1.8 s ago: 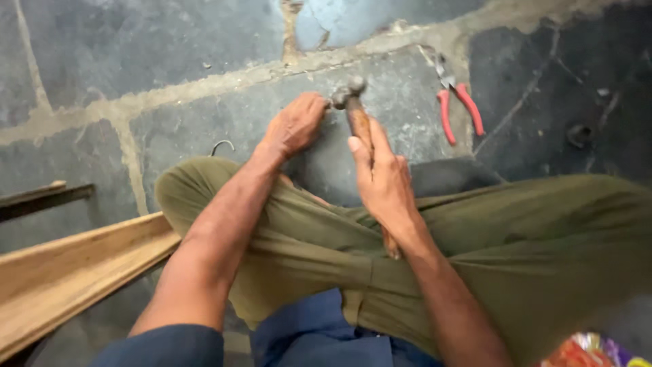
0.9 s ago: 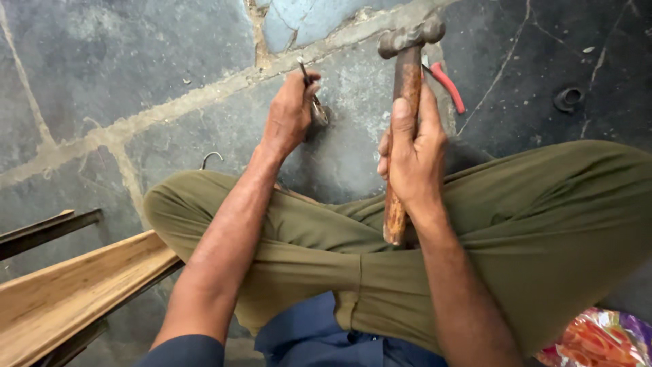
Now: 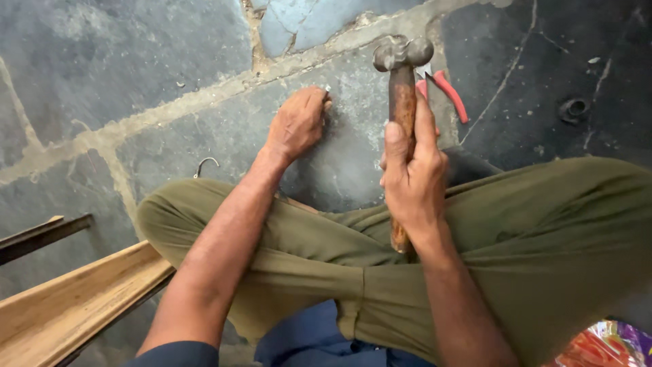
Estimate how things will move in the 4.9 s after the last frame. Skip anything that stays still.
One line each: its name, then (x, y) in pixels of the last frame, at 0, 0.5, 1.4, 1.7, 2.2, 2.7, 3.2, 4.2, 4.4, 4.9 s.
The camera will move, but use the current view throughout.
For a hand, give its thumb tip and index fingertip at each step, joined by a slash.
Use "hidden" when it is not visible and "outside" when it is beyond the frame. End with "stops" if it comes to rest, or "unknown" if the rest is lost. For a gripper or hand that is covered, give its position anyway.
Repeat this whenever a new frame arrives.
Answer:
wooden-handled ball-peen hammer: (402, 133) (374, 139) (339, 263) (346, 261) (458, 142) (378, 128) (403, 118) (394, 122) (387, 124) (386, 127)
thin metal rod tool: (325, 104) (336, 104) (339, 96) (330, 94) (330, 98) (338, 97) (338, 94) (322, 100) stops
right hand: (391, 127)/(419, 87) (360, 129)/(374, 96) (322, 269)/(335, 237) (339, 289)/(328, 253) (446, 161)/(456, 132) (370, 137)/(388, 93) (395, 136)/(417, 85) (384, 130)/(402, 96) (378, 133)/(393, 101) (378, 134)/(393, 102)

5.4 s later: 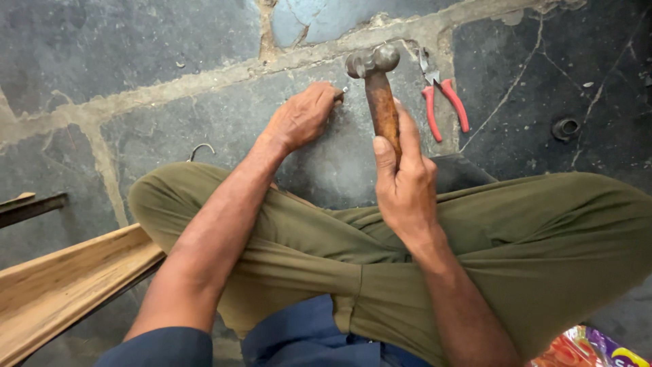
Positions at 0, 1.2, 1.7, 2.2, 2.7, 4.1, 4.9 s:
wooden-handled ball-peen hammer: (387, 131) (401, 131) (392, 132) (370, 136) (411, 121) (493, 120) (397, 128)
thin metal rod tool: (336, 100) (313, 90) (324, 96) (328, 99) (321, 89) (332, 92) (305, 79)
left hand: (331, 106)/(335, 97) (318, 86)/(317, 81) (327, 100)/(323, 95) (331, 102)/(328, 96) (323, 92)/(327, 84) (329, 101)/(334, 86) (309, 82)/(304, 78)
right hand: (380, 139)/(399, 104) (391, 131)/(401, 105) (383, 137)/(398, 105) (362, 140)/(378, 103) (403, 127)/(425, 88) (461, 157)/(512, 85) (389, 122)/(390, 102)

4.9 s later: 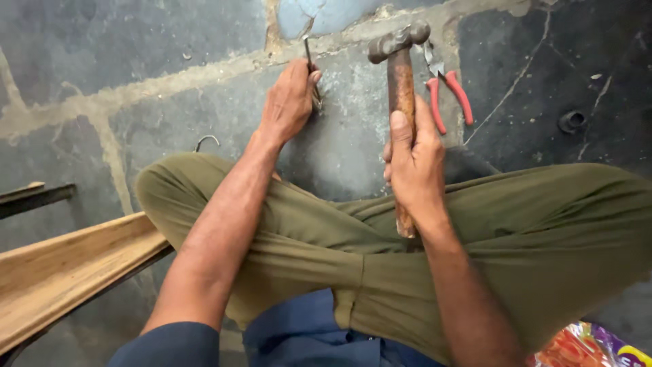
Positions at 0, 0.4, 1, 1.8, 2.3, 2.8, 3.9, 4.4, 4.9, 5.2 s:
wooden-handled ball-peen hammer: (403, 120) (396, 119) (394, 122) (370, 114) (378, 113) (400, 114) (392, 118) (392, 121) (387, 122) (488, 64)
thin metal rod tool: (312, 72) (315, 83) (317, 82) (329, 82) (328, 77) (328, 81) (316, 74) (318, 74) (326, 77) (330, 74)
left hand: (316, 75)/(311, 72) (318, 79)/(313, 75) (322, 83)/(316, 79) (332, 86)/(328, 78) (329, 83)/(329, 73) (331, 86)/(326, 76) (320, 75)/(316, 70) (324, 76)/(318, 71) (331, 78)/(326, 72) (333, 79)/(330, 71)
right hand: (396, 114)/(397, 94) (391, 114)/(393, 95) (387, 115)/(390, 98) (363, 114)/(379, 74) (369, 114)/(386, 83) (395, 107)/(396, 88) (386, 111)/(391, 90) (384, 112)/(389, 93) (383, 121)/(392, 96) (404, 57)/outside

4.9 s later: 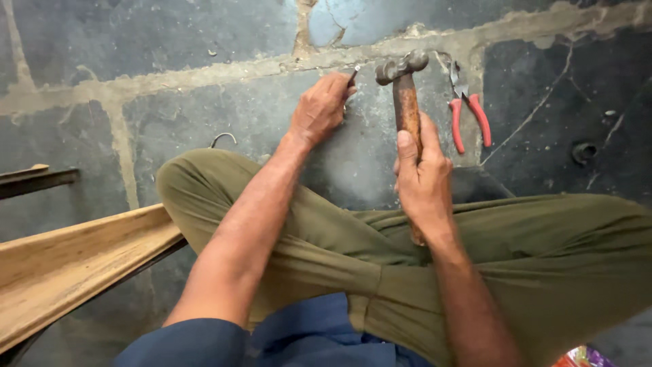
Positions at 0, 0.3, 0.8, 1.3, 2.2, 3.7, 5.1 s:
wooden-handled ball-peen hammer: (410, 138) (541, 101) (455, 130) (435, 128) (411, 140) (394, 137) (405, 133)
thin metal rod tool: (348, 88) (353, 85) (339, 77) (347, 99) (360, 98) (348, 102) (344, 98)
left hand: (353, 89)/(349, 83) (355, 90)/(353, 82) (346, 77)/(340, 73) (354, 100)/(348, 96) (359, 105)/(358, 96) (350, 105)/(348, 97) (345, 102)/(346, 94)
right hand: (407, 136)/(415, 113) (460, 85)/(481, 33) (458, 120)/(466, 94) (432, 123)/(440, 99) (406, 137)/(422, 106) (389, 137)/(406, 109) (398, 134)/(413, 107)

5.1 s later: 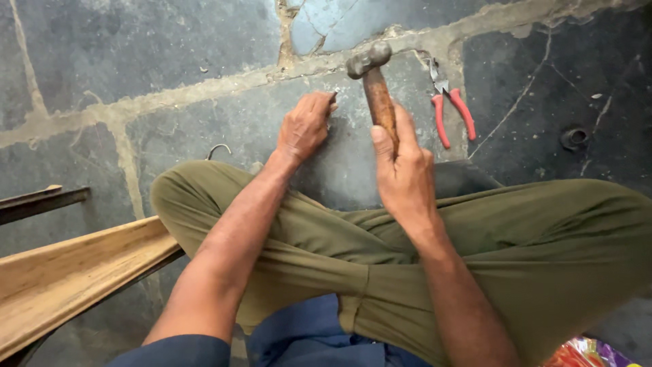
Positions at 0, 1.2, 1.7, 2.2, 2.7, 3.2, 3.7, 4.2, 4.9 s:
wooden-handled ball-peen hammer: (386, 131) (413, 124) (412, 124) (382, 141) (385, 142) (419, 138) (388, 139) (563, 152) (411, 131)
thin metal rod tool: (331, 102) (333, 103) (335, 112) (342, 110) (342, 107) (333, 103) (341, 108) (345, 107) (337, 102)
left hand: (333, 105)/(332, 97) (340, 101)/(336, 94) (340, 114)/(335, 109) (345, 115)/(344, 105) (340, 112)/(345, 99) (338, 102)/(333, 98) (343, 114)/(341, 106) (344, 115)/(344, 104) (341, 109)/(336, 104)
right hand: (378, 132)/(394, 105) (404, 122)/(416, 99) (403, 125)/(410, 102) (377, 147)/(392, 118) (380, 150)/(395, 128) (412, 129)/(422, 103) (381, 145)/(396, 118) (419, 146)/(438, 114) (402, 128)/(412, 104)

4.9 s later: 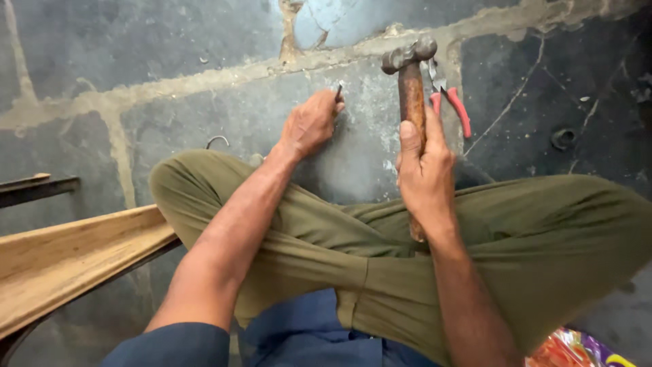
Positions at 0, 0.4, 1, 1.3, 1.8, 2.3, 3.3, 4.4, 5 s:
wooden-handled ball-peen hammer: (413, 127) (396, 129) (550, 118) (408, 120) (421, 122) (410, 127) (554, 132) (392, 129) (534, 116)
right hand: (404, 123)/(414, 102) (389, 133)/(404, 105) (425, 129)/(439, 94) (396, 122)/(405, 107) (416, 118)/(431, 91) (403, 121)/(401, 107) (443, 137)/(459, 81) (384, 127)/(393, 108) (424, 136)/(433, 107)

